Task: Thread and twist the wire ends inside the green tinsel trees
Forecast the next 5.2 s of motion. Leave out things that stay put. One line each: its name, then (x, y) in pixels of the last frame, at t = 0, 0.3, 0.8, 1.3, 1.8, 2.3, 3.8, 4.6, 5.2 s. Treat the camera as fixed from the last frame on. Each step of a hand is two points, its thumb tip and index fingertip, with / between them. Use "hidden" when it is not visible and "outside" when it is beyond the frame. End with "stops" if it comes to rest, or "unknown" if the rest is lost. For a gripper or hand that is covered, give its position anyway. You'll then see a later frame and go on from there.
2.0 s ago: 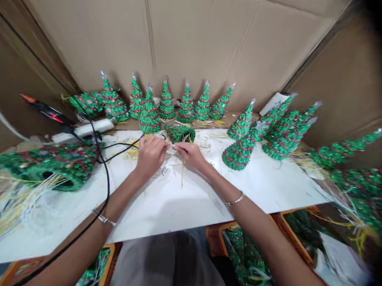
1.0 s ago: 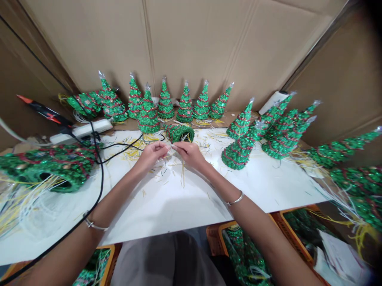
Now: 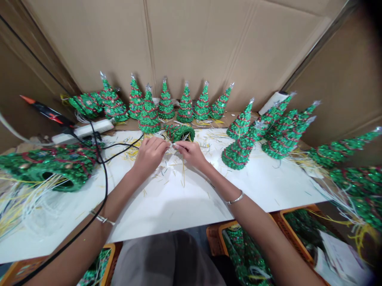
small green tinsel tree with yellow and white wires: (180, 134) (180, 134) (180, 135) (180, 135) (180, 135) (179, 134) (178, 138) (174, 139) (169, 141)
left hand: (169, 148)/(171, 150) (170, 149)/(170, 151) (170, 147)/(169, 151) (168, 149)/(166, 150) (168, 149)/(167, 149) (166, 148)/(166, 149) (164, 141)/(177, 146) (174, 158)/(177, 149) (163, 150)/(170, 145)
right hand: (175, 146)/(172, 148) (175, 146)/(172, 148) (174, 148)/(170, 149) (174, 149)/(169, 150) (173, 149)/(169, 150) (182, 140)/(178, 141) (185, 151)/(187, 147) (178, 156)/(179, 164) (174, 160)/(176, 168)

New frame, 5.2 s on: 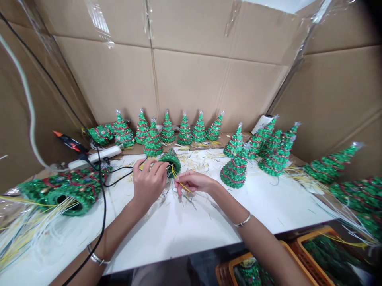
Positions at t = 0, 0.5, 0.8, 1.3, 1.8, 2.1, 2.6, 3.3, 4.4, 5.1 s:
left hand: (166, 171)/(171, 166) (177, 180)/(185, 175) (172, 177)/(180, 172) (168, 173)/(175, 166) (170, 172)/(175, 168) (171, 172)/(171, 163) (175, 176)/(177, 167) (169, 168)/(170, 169) stops
right hand: (175, 180)/(177, 188) (178, 179)/(179, 188) (183, 182)/(178, 196) (179, 174)/(179, 196) (175, 175)/(172, 169) (173, 175)/(171, 171) (174, 172)/(174, 174) (172, 174)/(171, 177) stops

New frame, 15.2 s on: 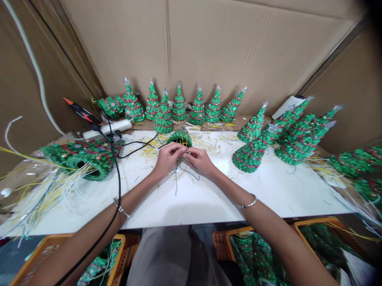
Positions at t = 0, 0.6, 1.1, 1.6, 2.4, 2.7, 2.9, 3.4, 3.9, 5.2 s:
left hand: (185, 149)/(186, 150) (183, 145)/(183, 146) (182, 145)/(182, 146) (182, 145)/(183, 147) (183, 145)/(184, 147) (183, 145)/(184, 147) (183, 145)/(184, 147) (182, 144)/(183, 147) (180, 143)/(182, 146) (179, 142)/(180, 144)
right hand: (182, 155)/(182, 157) (183, 150)/(181, 151) (182, 152)/(179, 154) (184, 149)/(182, 150) (184, 148)/(183, 150) (184, 148)/(183, 150) (184, 148)/(182, 150) (183, 147)/(181, 150) (183, 147)/(182, 150) (191, 141)/(191, 139)

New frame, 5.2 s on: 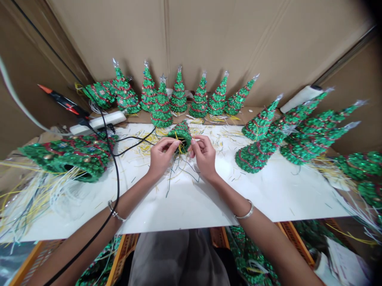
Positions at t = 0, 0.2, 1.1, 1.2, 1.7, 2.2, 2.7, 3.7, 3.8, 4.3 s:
right hand: (193, 142)/(192, 139) (188, 146)/(187, 140) (184, 148)/(181, 144) (184, 149)/(181, 144) (184, 150)/(179, 146) (183, 150)/(178, 147) (181, 149)/(180, 147) (182, 157)/(178, 158) (187, 158)/(182, 159) (187, 153)/(182, 150)

